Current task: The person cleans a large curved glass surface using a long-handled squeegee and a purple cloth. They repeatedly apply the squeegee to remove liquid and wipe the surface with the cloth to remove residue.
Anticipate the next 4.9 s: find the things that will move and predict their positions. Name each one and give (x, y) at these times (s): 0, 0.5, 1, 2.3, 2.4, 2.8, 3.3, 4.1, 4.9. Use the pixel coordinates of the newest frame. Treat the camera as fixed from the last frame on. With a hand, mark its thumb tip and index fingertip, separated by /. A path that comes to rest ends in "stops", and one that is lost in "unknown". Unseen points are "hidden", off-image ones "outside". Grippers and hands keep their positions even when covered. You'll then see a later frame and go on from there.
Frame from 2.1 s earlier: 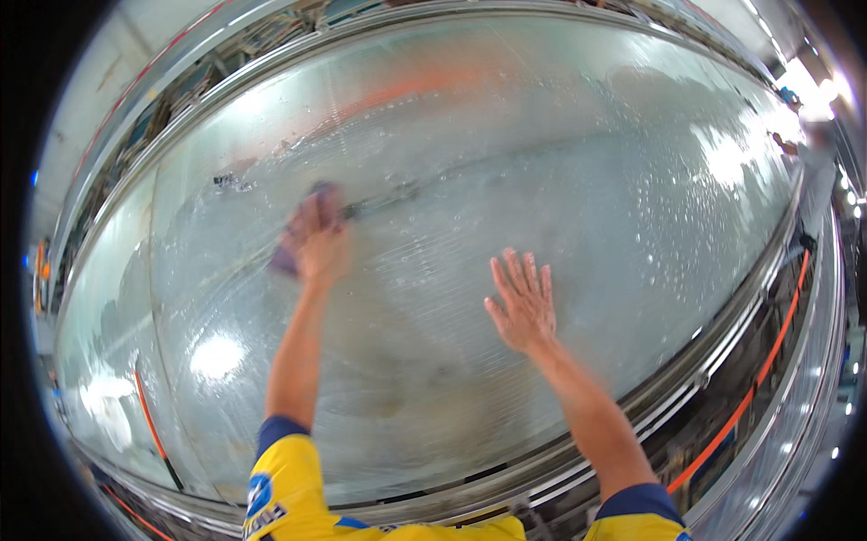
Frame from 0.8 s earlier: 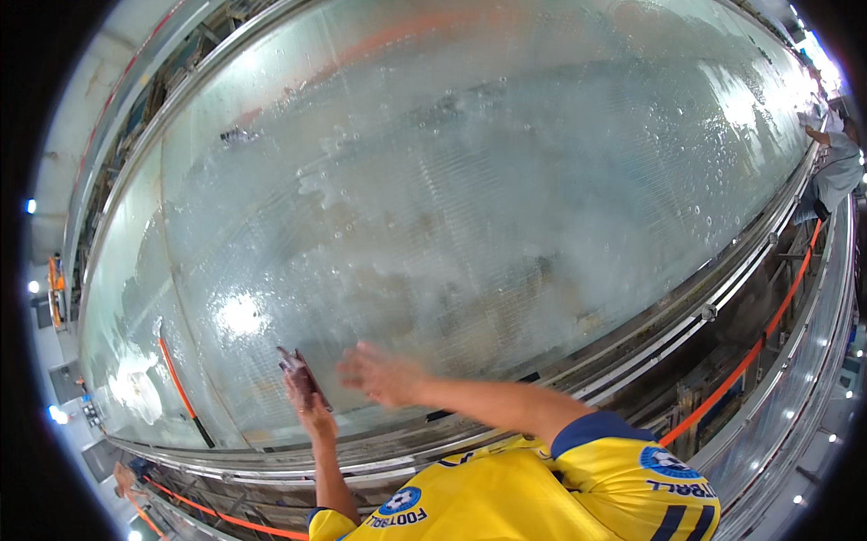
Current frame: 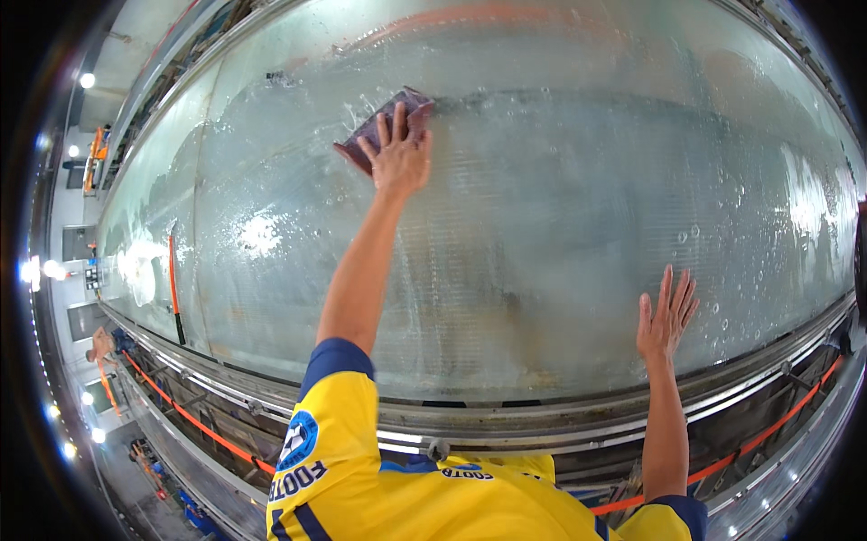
purple cloth: (385, 131) (528, 117) (611, 269) (533, 171) (541, 182) (424, 206) (427, 235) (261, 293) (261, 293)
orange-handled squeegee: (173, 284) (173, 284) (173, 284) (173, 284) (173, 284) (173, 284) (180, 270) (310, 353) (278, 246)
left hand: (448, 155)/(448, 129) (558, 159)/(556, 136) (529, 230)/(537, 191) (318, 203)/(298, 175) (315, 204)/(295, 178) (308, 203)/(308, 195) (206, 306)/(197, 306) (278, 419)/(277, 401) (190, 322)/(191, 296)
right hand: (646, 299)/(671, 273) (651, 297)/(679, 271) (585, 294)/(627, 251) (522, 169)/(518, 156) (520, 186)/(515, 171) (414, 227)/(406, 207) (423, 247)/(432, 219) (355, 315)/(373, 308) (352, 218)/(374, 228)

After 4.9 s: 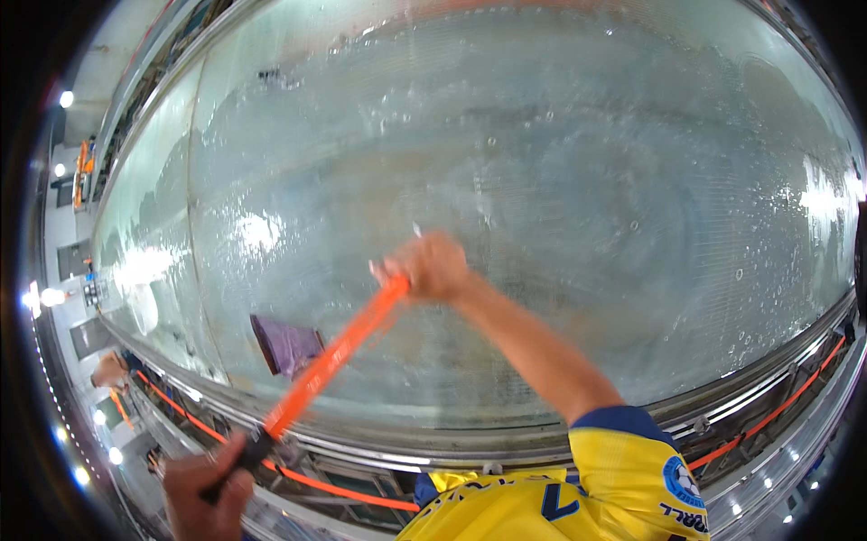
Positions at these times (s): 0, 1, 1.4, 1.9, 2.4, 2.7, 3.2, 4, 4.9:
orange-handled squeegee: (322, 368) (311, 403) (373, 459) (369, 417) (340, 358) (319, 358) (407, 432) (380, 272) (404, 311)
left hand: (238, 451)/(227, 420) (239, 458)/(236, 426) (304, 532)/(298, 504) (306, 510)/(298, 472) (266, 453)/(257, 411) (252, 420)/(249, 374) (327, 529)/(321, 500) (285, 434)/(283, 391) (303, 429)/(305, 378)
right hand: (376, 264)/(402, 270) (366, 266)/(366, 260) (408, 350)/(425, 355) (410, 292)/(423, 297) (402, 218)/(404, 220) (392, 193)/(392, 194) (431, 350)/(439, 351) (408, 211)/(417, 211) (454, 202)/(461, 202)

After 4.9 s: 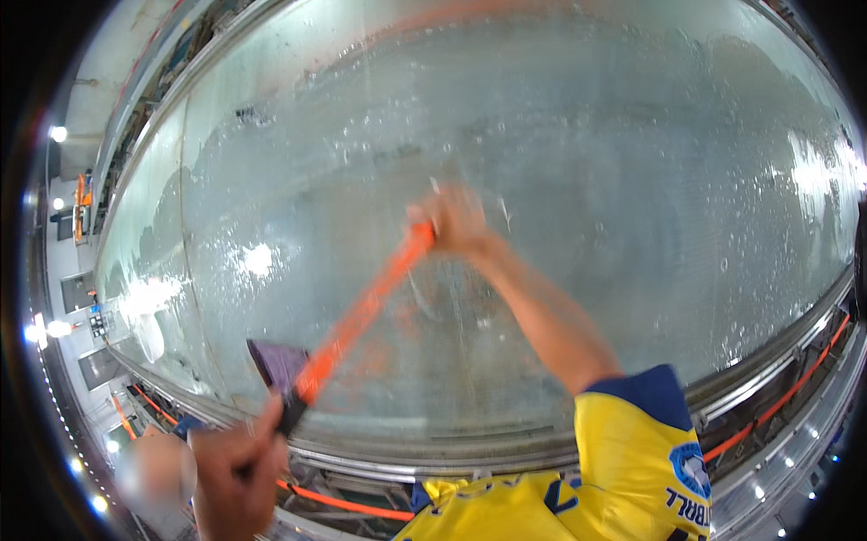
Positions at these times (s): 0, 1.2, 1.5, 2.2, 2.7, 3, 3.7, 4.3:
orange-handled squeegee: (347, 331) (373, 371) (363, 353) (432, 467) (428, 357) (412, 308) (442, 203) (452, 490)
left hand: (279, 433)/(280, 390) (295, 470)/(293, 432) (298, 420)/(294, 380) outside/(372, 518) (376, 507)/(366, 469) (366, 458)/(356, 415) (405, 335)/(393, 294) outside
right hand: (422, 226)/(429, 225) (418, 238)/(436, 242) (418, 218)/(432, 217) (464, 364)/(476, 366) (455, 286)/(469, 284) (456, 224)/(475, 226) (457, 144)/(476, 142) (481, 410)/(486, 412)

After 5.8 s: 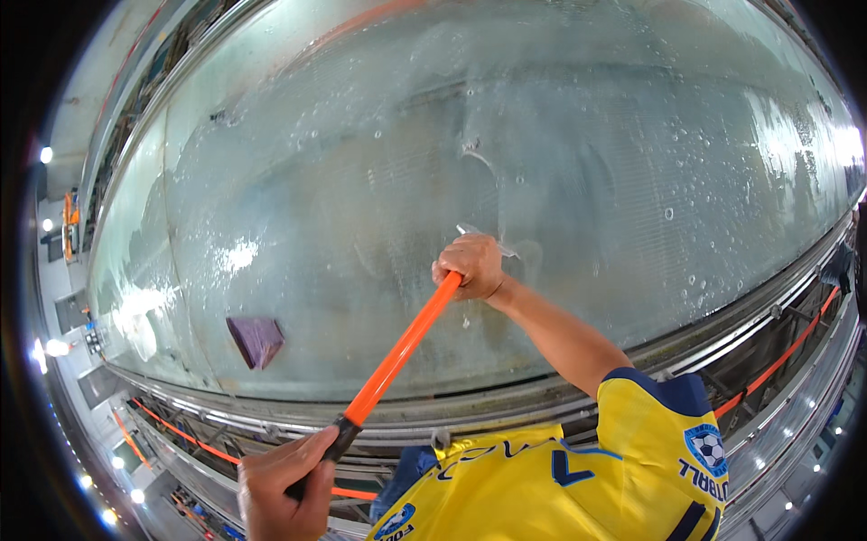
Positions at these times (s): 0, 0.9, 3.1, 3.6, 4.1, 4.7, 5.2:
orange-handled squeegee: (393, 362) (394, 407) (429, 215) (431, 349) (455, 152) (484, 239) (465, 344)
left hand: (325, 465)/(326, 430) (343, 481)/(341, 456) (366, 342)/(365, 294) (350, 461)/(348, 427) (417, 247)/(411, 220) (390, 377)/(391, 339) (408, 426)/(395, 401)
right hand: (442, 277)/(449, 277) (434, 309)/(442, 315) (446, 159)/(453, 161) (448, 254)/(464, 265) (465, 108)/(472, 107) (481, 188)/(487, 189) (487, 244)/(494, 249)

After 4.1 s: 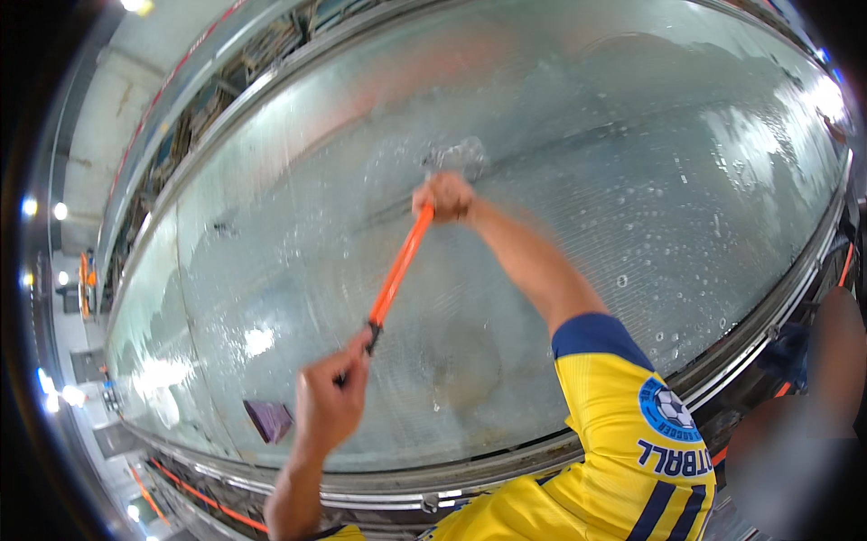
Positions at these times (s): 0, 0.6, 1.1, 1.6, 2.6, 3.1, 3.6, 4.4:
orange-handled squeegee: (397, 273) (400, 359) (425, 417) (326, 537) (502, 425) (415, 499) (618, 289) (704, 256)
left hand: (360, 361)/(357, 339) (340, 450)/(342, 425) (381, 488)/(372, 469) outside (470, 507)/(458, 497) outside/(361, 537) (587, 368)/(575, 353) (517, 420)/(515, 395)
right hand: (419, 216)/(425, 214) (438, 290)/(442, 291) (451, 337)/(458, 340) (340, 493)/(355, 486) (520, 358)/(535, 361) (434, 430)/(451, 428) (698, 282)/(717, 261) (579, 313)/(600, 282)

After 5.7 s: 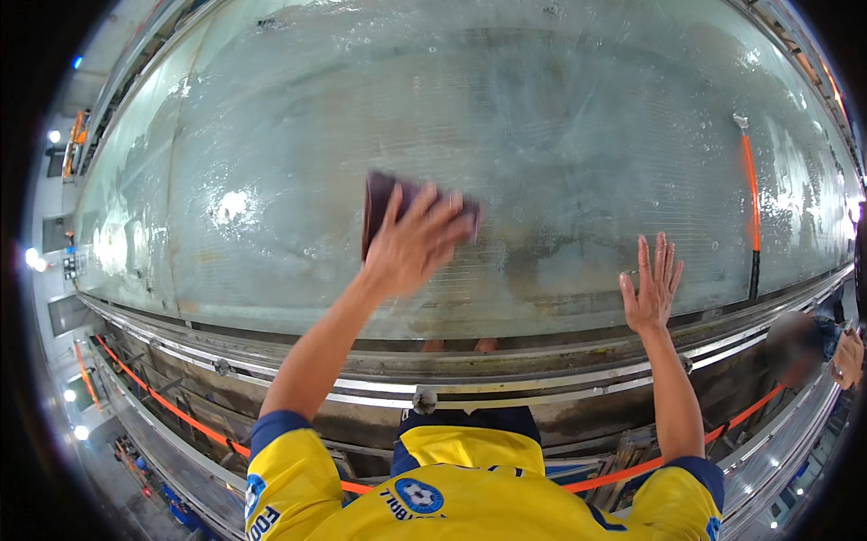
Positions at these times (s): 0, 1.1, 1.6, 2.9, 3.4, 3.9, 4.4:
purple cloth: (413, 216) (439, 240) (438, 152) (469, 242) (339, 189) (420, 155) (375, 155)
left hand: (447, 246)/(461, 214) (470, 262)/(495, 236) (485, 187)/(500, 151) (478, 265)/(503, 232) (377, 202)/(385, 168) (460, 178)/(474, 148) (409, 192)/(422, 158)

